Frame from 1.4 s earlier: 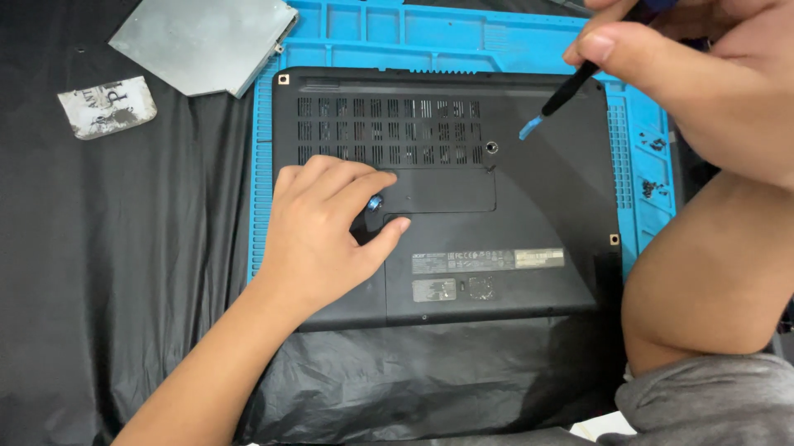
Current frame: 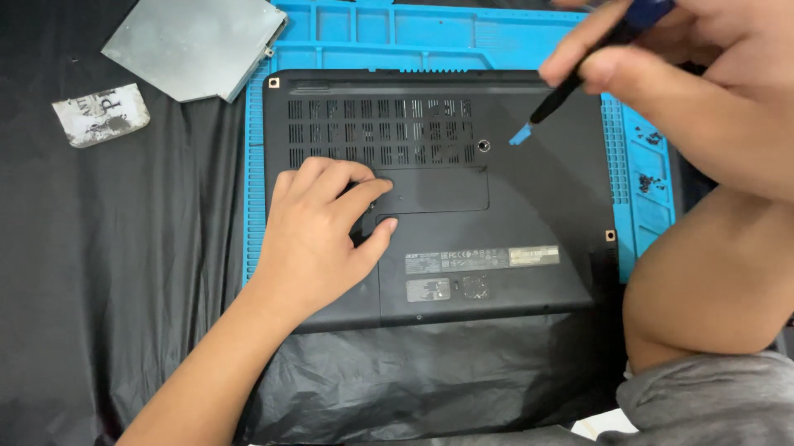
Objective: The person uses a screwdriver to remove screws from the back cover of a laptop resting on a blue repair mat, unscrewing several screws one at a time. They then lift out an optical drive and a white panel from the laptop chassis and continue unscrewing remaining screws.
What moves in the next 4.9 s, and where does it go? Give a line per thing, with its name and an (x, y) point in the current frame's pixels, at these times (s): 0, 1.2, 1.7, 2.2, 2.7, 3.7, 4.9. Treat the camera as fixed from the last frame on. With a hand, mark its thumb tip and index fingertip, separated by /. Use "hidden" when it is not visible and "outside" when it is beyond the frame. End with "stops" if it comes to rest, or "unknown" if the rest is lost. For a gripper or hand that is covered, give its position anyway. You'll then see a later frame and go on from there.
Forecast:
black and blue screwdriver: (568, 84) (471, 118) (523, 99) (515, 109) (505, 116) (322, 78) (249, 89)
left hand: (388, 225)/(386, 187) (368, 229)/(373, 186) (389, 221)/(382, 201) (389, 218)/(377, 215) (383, 218)/(372, 215) (268, 126)/(275, 118) (265, 124)/(272, 112)
right hand: (624, 60)/(594, 61) (490, 93)/(488, 32) (591, 61)/(558, 78) (588, 63)/(552, 85) (546, 83)/(544, 72) outside/(340, 19) (251, 49)/(244, 38)

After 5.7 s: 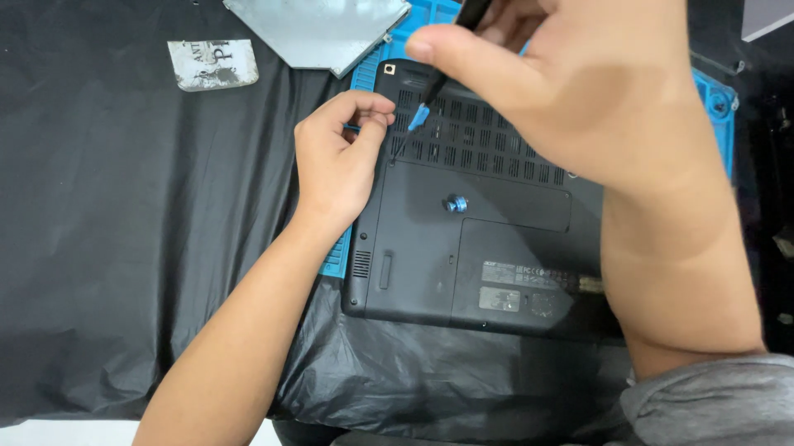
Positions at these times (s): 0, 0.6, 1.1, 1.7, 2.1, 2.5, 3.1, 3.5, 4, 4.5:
black and blue screwdriver: (439, 78) (430, 83) (439, 72) (429, 85) (433, 104) (438, 84) (573, 141) (629, 165) (602, 175) (591, 177)
small blue magnetic screw holder: (455, 203) (455, 203) (455, 203) (455, 203) (455, 203) (455, 203) (455, 203) (482, 203) stops
left hand: (380, 115)/(389, 106) (378, 114)/(387, 104) (377, 116)/(387, 106) (376, 114)/(385, 108) (376, 112)/(387, 107) (377, 116)/(376, 113) (462, 231)/(473, 190) (481, 215)/(484, 190) (476, 216)/(474, 195) (476, 212)/(477, 187)
right hand: (441, 54)/(473, 27) (455, 47)/(465, 29) (450, 44)/(475, 12) (444, 53)/outside (456, 75)/(449, 54) (454, 85)/(429, 12) (629, 12)/(621, 10) (526, 186)/(546, 159) (501, 217)/(519, 198) (501, 209)/(506, 196)

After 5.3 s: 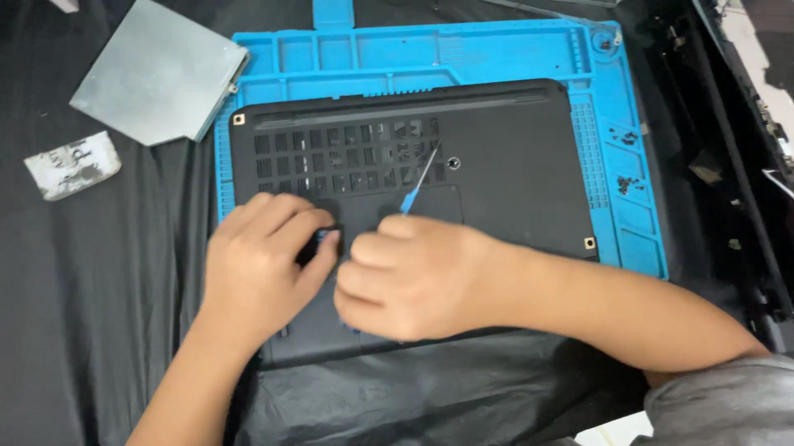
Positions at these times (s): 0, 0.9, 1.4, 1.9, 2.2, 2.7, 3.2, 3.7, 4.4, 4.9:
black and blue screwdriver: (395, 235) (392, 269) (462, 252) (401, 244) stops
small blue magnetic screw holder: (324, 235) (305, 251) stops
silver optical drive: (159, 74) (159, 74) (158, 75) (193, 98) (406, 218) (554, 153) (610, 142) (617, 141) (623, 144) (627, 147)
black laptop base: (412, 221) (412, 221) (412, 221) (412, 221) (412, 221) (412, 221) (412, 221) (422, 232) (442, 213) (439, 216)
left hand: (332, 234)/(326, 224) (189, 191)/(118, 89) (171, 163)/outside (192, 199)/(26, 12) (359, 313)/(399, 158) (464, 334)/(490, 250) (572, 340)/(606, 291) (582, 344)/(607, 300) (602, 341)/(634, 299) (600, 345)/(627, 298)
right hand: (374, 301)/(363, 288) (369, 351)/(374, 313) (433, 288)/(417, 283) (389, 184)/(390, 125) (424, 143)/(391, 79) (647, 152)/(647, 119) (688, 177)/(694, 142) (707, 180)/(708, 146) (709, 194)/(720, 158) (720, 193)/(735, 155)

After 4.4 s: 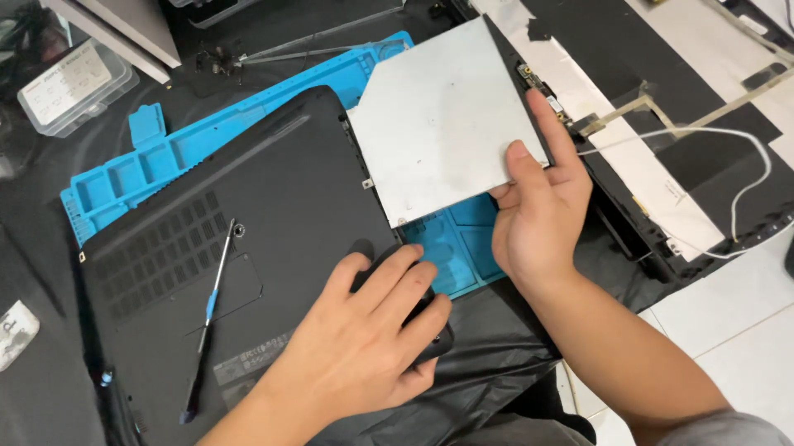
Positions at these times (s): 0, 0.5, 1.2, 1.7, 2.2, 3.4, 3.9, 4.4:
silver optical drive: (447, 121) (447, 125) (429, 135) (430, 138) (424, 132) (416, 143) (415, 145) (467, 107)
black laptop base: (254, 279) (255, 281) (254, 281) (254, 277) (251, 280) (245, 279) (230, 286) (217, 282)
left hand: (427, 358)/(435, 305) (428, 362)/(432, 306) (430, 355)/(432, 305) (436, 332)/(430, 290) (425, 321)/(425, 283) (426, 320)/(432, 298) (415, 345)/(418, 327) (403, 355)/(402, 337)
right hand: (513, 148)/(528, 97) (515, 145)/(529, 90) (472, 168)/(492, 107) (470, 160)/(502, 124) (469, 157)/(507, 140) (462, 159)/(468, 104) (479, 152)/(466, 119) (533, 147)/(542, 88)

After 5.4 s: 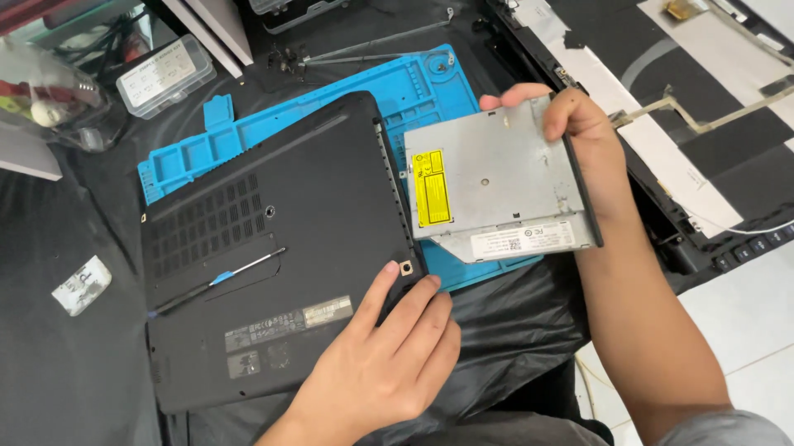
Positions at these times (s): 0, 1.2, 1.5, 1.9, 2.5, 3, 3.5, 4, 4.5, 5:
silver optical drive: (496, 180) (465, 180) (468, 182) (471, 184) (469, 183) (464, 166) (409, 185) (401, 169) hidden hidden
left hand: (438, 346)/(439, 323) (439, 345)/(441, 319) (440, 346)/(443, 319) (442, 345)/(445, 320) (443, 344)/(446, 317) (444, 340)/(450, 312) (452, 340)/(454, 311) (455, 334)/(456, 305) (455, 337)/(452, 306) (463, 315)/(463, 289)
right hand: (538, 116)/(555, 139) (533, 116)/(478, 72) (509, 137)/(483, 93) (524, 154)/(499, 98) (519, 129)/(484, 92) (492, 151)/(490, 80) (413, 198)/(419, 139) (410, 216)/(415, 153) (422, 209)/(403, 188) (420, 195)/(411, 210)

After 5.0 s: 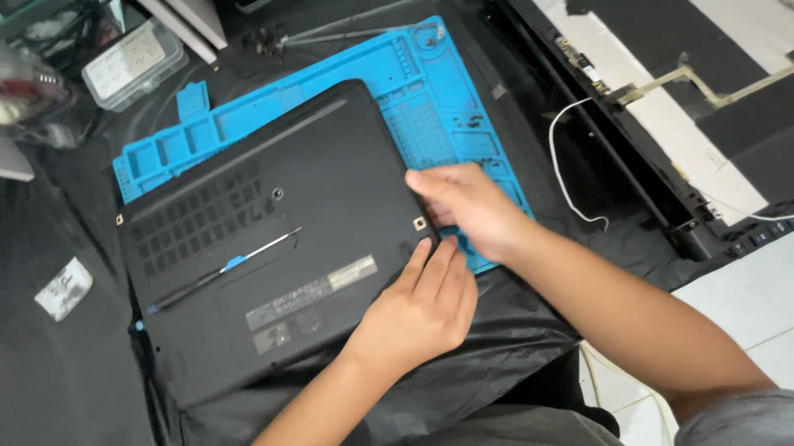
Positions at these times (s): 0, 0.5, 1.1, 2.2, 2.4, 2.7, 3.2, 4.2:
black and blue screwdriver: (223, 270) (223, 270) (223, 270) (229, 264) (210, 201) (240, 93) (441, 56) (288, 152)
small blue magnetic screw holder: (139, 325) (139, 325) (139, 325) (139, 325) (153, 324) (164, 324) (222, 298) (291, 263)
black laptop base: (273, 239) (286, 240) (297, 243) (330, 239) stops
left hand: (459, 294)/(458, 269) (347, 355)/(315, 262) (342, 350)/(313, 272) (199, 365)/(200, 350) (164, 338)/(160, 313) (164, 334)/(159, 324) (218, 306)/(217, 291) (283, 264)/(294, 249)
right hand: (413, 180)/(402, 195) (410, 217)/(403, 145) (403, 210)/(401, 134) (227, 277)/(207, 259) (223, 228)/(208, 214) (262, 130)/(266, 122) outside/(470, 34) (280, 140)/(254, 27)

